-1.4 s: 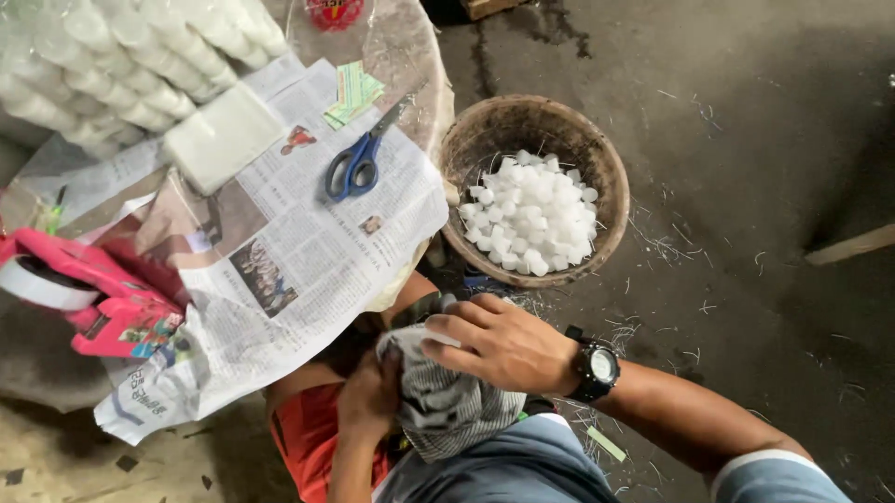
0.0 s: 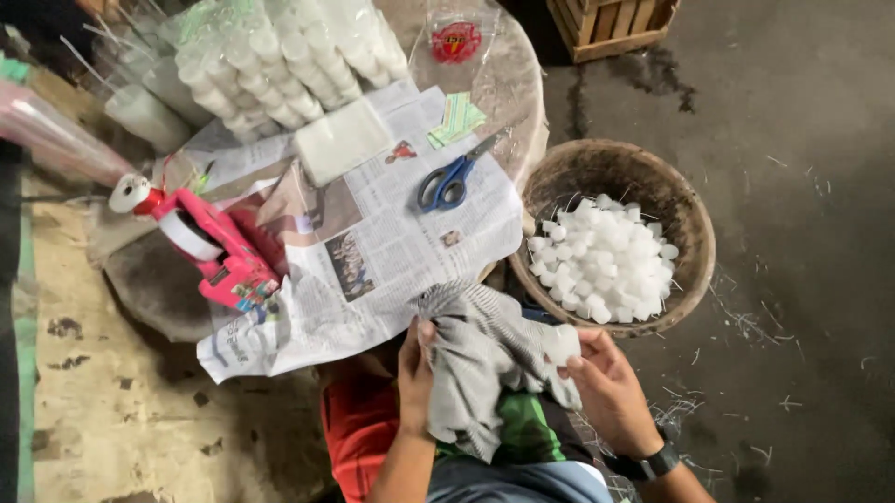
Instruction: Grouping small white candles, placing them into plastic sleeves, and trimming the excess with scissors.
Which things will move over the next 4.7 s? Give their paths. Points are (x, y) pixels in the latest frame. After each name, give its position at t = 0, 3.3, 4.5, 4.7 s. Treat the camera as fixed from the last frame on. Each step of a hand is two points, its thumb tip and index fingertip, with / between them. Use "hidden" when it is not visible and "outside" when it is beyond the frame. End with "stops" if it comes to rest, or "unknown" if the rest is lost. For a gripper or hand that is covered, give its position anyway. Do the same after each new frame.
gray striped cloth: (482, 356) (581, 391) (526, 398) (496, 388)
small white candle: (562, 344) hidden hidden (642, 371)
left hand: (436, 334)/(436, 319) (553, 333)/(516, 285) (570, 433)/(544, 368) (487, 391)/(454, 338)
right hand: (568, 360)/(562, 340) (566, 359)/(539, 339) (606, 409)/(591, 390) (663, 368)/(618, 346)

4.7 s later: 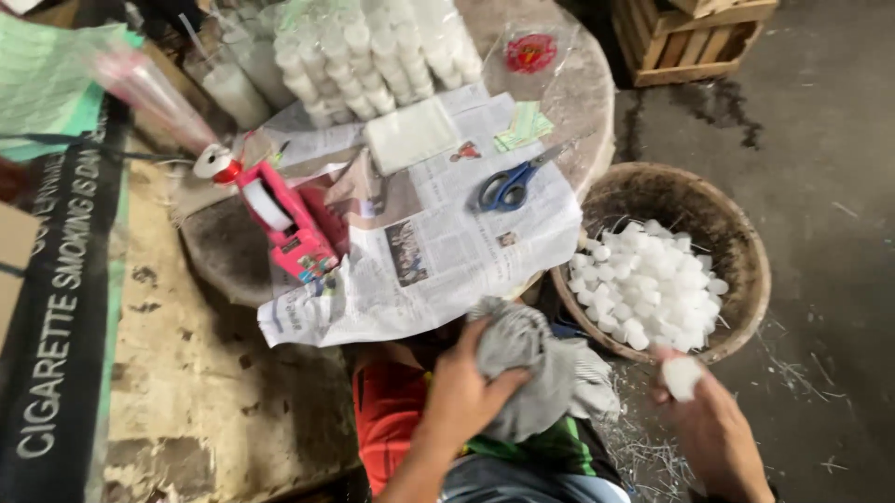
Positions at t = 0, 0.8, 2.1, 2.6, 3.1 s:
gray striped cloth: (538, 370) (463, 408) (526, 402) (529, 416) (529, 416)
small white candle: (681, 377) (525, 391) (410, 189) hidden hidden
left hand: (528, 373)/(500, 321) (527, 398)/(525, 344) (545, 384)/(540, 346) unknown
right hand: (703, 375)/(657, 352) (535, 406)/(531, 351) (612, 315)/(593, 310) (691, 315)/(710, 309) (717, 297)/(725, 297)

